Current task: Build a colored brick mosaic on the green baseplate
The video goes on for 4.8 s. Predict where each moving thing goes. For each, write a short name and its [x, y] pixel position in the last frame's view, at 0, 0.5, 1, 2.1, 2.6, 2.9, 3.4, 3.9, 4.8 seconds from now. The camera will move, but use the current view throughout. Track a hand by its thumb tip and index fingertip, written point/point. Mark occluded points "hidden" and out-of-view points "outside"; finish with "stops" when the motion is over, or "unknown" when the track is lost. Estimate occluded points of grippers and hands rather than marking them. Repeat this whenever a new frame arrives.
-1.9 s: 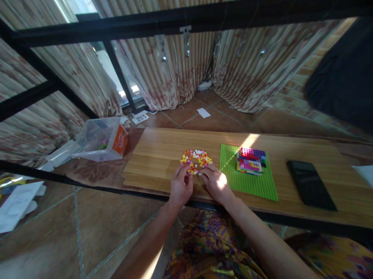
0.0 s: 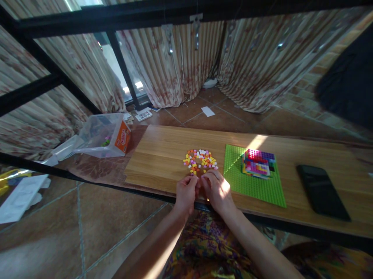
handful of small white bricks: hidden [194, 182] hidden hidden hidden hidden [184, 176] [194, 176] [183, 179]
left hand: [199, 175]/[198, 184] [198, 175]/[196, 179] [205, 178]/[202, 181] [194, 170]/[195, 174] [198, 167]/[198, 165] [201, 165]/[201, 165] [191, 166]/[190, 171] [195, 165]/[201, 171] [188, 167]/[188, 170]
right hand: [205, 178]/[202, 181] [219, 168]/[216, 168] [216, 165]/[215, 165] [211, 164]/[208, 165] [213, 165]/[209, 167] [214, 165]/[210, 166] [211, 166]/[209, 166] [205, 164]/[202, 164] [203, 151]/[199, 154]

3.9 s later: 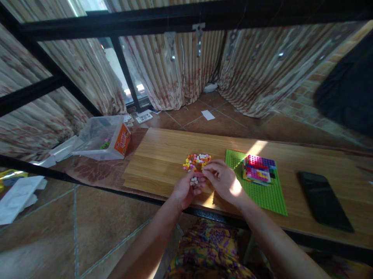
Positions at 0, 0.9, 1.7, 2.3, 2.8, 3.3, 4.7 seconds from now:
handful of small white bricks: [194, 181] [183, 184] [184, 184] [184, 184] [184, 184] [185, 183] [180, 183]
left hand: [195, 170]/[201, 176] [188, 171]/[188, 175] [189, 173]/[190, 176] [190, 173]/[190, 176] [190, 172]/[190, 176] [189, 171]/[191, 174] [182, 172]/[184, 175]
right hand: [206, 169]/[202, 169] [203, 156]/[200, 159] [205, 160]/[201, 160] [204, 160]/[197, 158] [204, 159]/[197, 158] [204, 159]/[199, 158] [197, 162]/[194, 161]

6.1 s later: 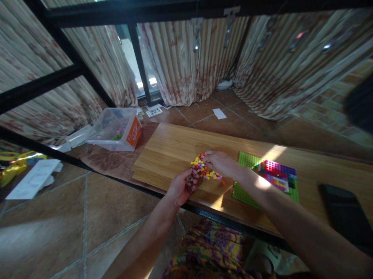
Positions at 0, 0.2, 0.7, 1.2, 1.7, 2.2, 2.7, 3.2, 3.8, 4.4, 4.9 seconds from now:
right hand: [206, 163]/[206, 167] [207, 160]/[204, 163] [204, 162]/[201, 165] [208, 162]/[206, 165] [199, 160]/[195, 162] [203, 161]/[202, 163] [198, 169]/[196, 172] [194, 168]/[193, 172] [223, 168]/[219, 169] [223, 167]/[221, 169] [226, 162]/[222, 162]

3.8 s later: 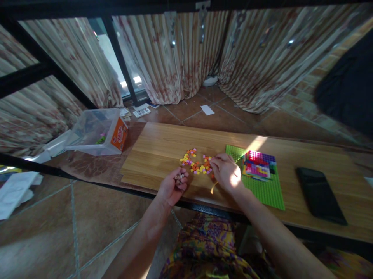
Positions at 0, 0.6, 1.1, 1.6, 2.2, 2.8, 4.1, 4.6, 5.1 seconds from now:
handful of small white bricks: [180, 179] [181, 179] [181, 181] [182, 181] [195, 188] [199, 191] [234, 194] [249, 188] [247, 189]
small white brick: hidden hidden hidden hidden hidden [285, 167] [273, 161] hidden hidden
left hand: [181, 169]/[183, 171] [182, 170]/[184, 172] [184, 170]/[185, 172] [185, 170]/[186, 172] [197, 174]/[199, 179] [205, 180]/[205, 184] [235, 181]/[243, 185] [245, 176]/[256, 173] [246, 178]/[255, 176]
right hand: [212, 162]/[208, 163] [211, 162]/[210, 164] [214, 157]/[211, 157] [208, 157]/[207, 159] [204, 180]/[196, 179] [287, 169]/[282, 169] [274, 161]/[273, 160] [269, 184]/[260, 179] [266, 183]/[261, 183]

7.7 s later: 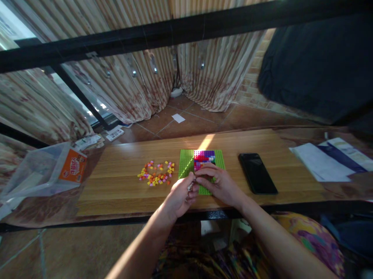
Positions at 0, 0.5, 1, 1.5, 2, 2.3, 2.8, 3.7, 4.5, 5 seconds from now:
handful of small white bricks: [190, 188] [190, 190] [186, 195] [186, 194] [186, 194] [187, 192] [190, 190] [182, 190] [182, 190] [184, 186]
left hand: [194, 171]/[195, 183] [195, 173]/[202, 181] [192, 179]/[197, 183] [192, 179]/[197, 183] [192, 179]/[197, 183] [187, 179]/[195, 180] [188, 176]/[196, 174] [182, 179]/[190, 178] [183, 179]/[190, 178] [180, 175]/[191, 172]
right hand: [198, 180]/[194, 179] [216, 162]/[215, 162] [214, 159]/[214, 160] [215, 157]/[216, 159] [214, 157]/[216, 159] [214, 159]/[213, 160] [196, 188]/[189, 184] [217, 163]/[215, 162] [214, 161]/[217, 160] [207, 171]/[205, 170]

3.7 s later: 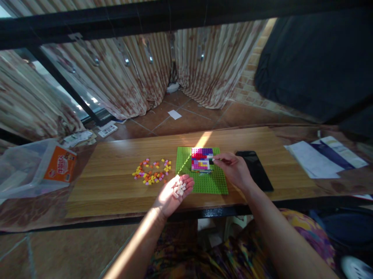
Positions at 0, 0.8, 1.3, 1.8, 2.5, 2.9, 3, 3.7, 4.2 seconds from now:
handful of small white bricks: [179, 189] [179, 189] [181, 185] [186, 186] [182, 190] stops
left hand: [179, 177]/[187, 176] [180, 178]/[187, 177] [177, 174]/[188, 170] [184, 173]/[193, 171] [181, 178]/[189, 177] [181, 179]/[189, 175] stops
right hand: [215, 161]/[213, 160] [212, 159]/[214, 158] [205, 170]/[203, 169] [193, 186]/[190, 187] [211, 160]/[210, 159] [210, 158]/[211, 159] [210, 158]/[212, 159] [196, 181]/[191, 180] [187, 187]/[186, 188]

